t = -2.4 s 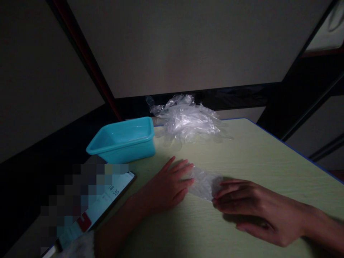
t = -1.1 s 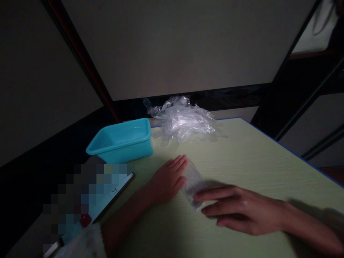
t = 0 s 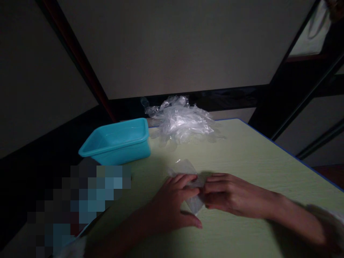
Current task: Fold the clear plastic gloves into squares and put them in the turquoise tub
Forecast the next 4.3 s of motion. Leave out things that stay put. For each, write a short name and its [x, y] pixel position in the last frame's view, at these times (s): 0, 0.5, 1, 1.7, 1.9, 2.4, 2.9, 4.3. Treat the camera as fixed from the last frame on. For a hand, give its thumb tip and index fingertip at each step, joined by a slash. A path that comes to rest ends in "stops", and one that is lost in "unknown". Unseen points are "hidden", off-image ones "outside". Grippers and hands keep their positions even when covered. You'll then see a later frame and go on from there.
folded clear plastic glove: [191, 184] [190, 184] [190, 179] [189, 177] [190, 178] [196, 186] [193, 182] [188, 180]
left hand: [203, 229]/[202, 195] [205, 234]/[201, 193] [195, 208]/[200, 200] [195, 198]/[201, 198] [194, 200]/[200, 200] [191, 197]/[196, 204] [186, 181]/[185, 190] [174, 178]/[173, 169]
right hand: [204, 207]/[209, 208] [202, 200]/[209, 207] [206, 197]/[205, 206] [207, 192]/[201, 192] [208, 194]/[204, 196] [210, 190]/[210, 198] [195, 171]/[202, 177] [194, 172]/[190, 165]

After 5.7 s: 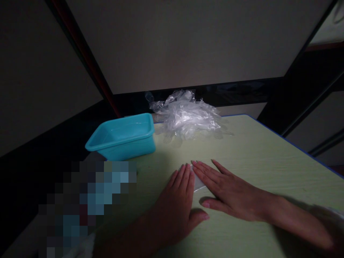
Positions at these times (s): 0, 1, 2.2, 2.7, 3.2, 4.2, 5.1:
right hand: [202, 206]/[191, 170] [204, 217]/[191, 166] [207, 202]/[196, 163] [206, 211]/[190, 171] [208, 198]/[196, 165] [204, 182]/[198, 180] [203, 177]/[207, 182]

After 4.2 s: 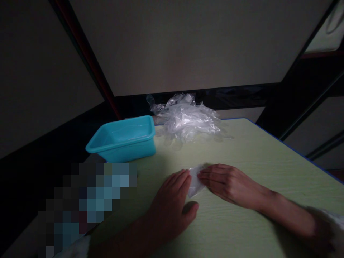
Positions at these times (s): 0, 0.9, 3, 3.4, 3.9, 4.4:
folded clear plastic glove: [196, 181] [202, 184] [195, 187] [203, 195] [206, 198] [203, 184]
left hand: [191, 203]/[194, 177] [191, 183]/[189, 189] unknown
right hand: [205, 185]/[198, 183] [204, 180]/[208, 185] [207, 208]/[198, 204] [207, 194]/[192, 180] [204, 195]/[191, 181] [206, 185]/[195, 166]

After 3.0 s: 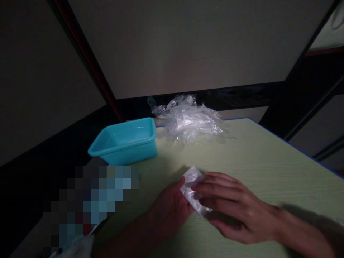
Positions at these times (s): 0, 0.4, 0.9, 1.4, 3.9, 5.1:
folded clear plastic glove: [197, 191] [206, 199] [208, 203] [205, 187] [248, 153] [211, 153]
turquoise plastic tub: [125, 141] [125, 141] [125, 141] [125, 141] [171, 156] [185, 168]
right hand: [210, 213]/[200, 209] [210, 198]/[194, 183] [206, 199]/[193, 185] [208, 189]/[197, 169] [247, 151]/[240, 135] [212, 152]/[207, 151]

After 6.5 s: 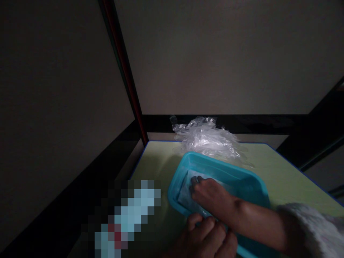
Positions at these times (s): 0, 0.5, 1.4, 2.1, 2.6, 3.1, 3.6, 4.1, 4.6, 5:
folded clear plastic glove: [190, 191] [190, 190] [192, 189] [191, 189] [192, 189] [192, 190] [196, 190] [194, 190] [194, 190] [160, 158]
left hand: [227, 233]/[231, 234] [227, 231]/[231, 232] [224, 230]/[230, 231] [225, 228]/[230, 229] [225, 227]/[230, 229] [226, 230]/[230, 230] [229, 236]/[230, 229] [226, 230]/[229, 228] [228, 232]/[231, 228] [222, 227]/[227, 222]

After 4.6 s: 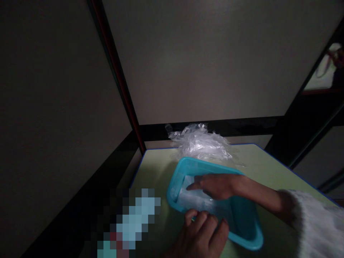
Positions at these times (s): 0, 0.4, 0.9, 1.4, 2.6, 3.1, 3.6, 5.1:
folded clear plastic glove: [192, 193] [159, 165] stops
turquoise plastic tub: [214, 202] [210, 199] [168, 168] [158, 166] stops
unfolded clear plastic glove: hidden hidden hidden hidden [211, 152] [211, 171] [206, 192] [215, 209]
left hand: [222, 226]/[225, 223] [217, 223]/[222, 218] [179, 181]/[183, 175] [166, 174]/[171, 168] [200, 204]/[210, 199] [199, 209]/[209, 203] [196, 202]/[202, 208] [201, 197]/[213, 198]
right hand: [209, 193]/[187, 191] [220, 186]/[204, 190] [238, 168]/[227, 167] [232, 182]/[224, 184] [221, 166]/[211, 158] [227, 204]/[210, 195] [226, 222]/[212, 217] unknown

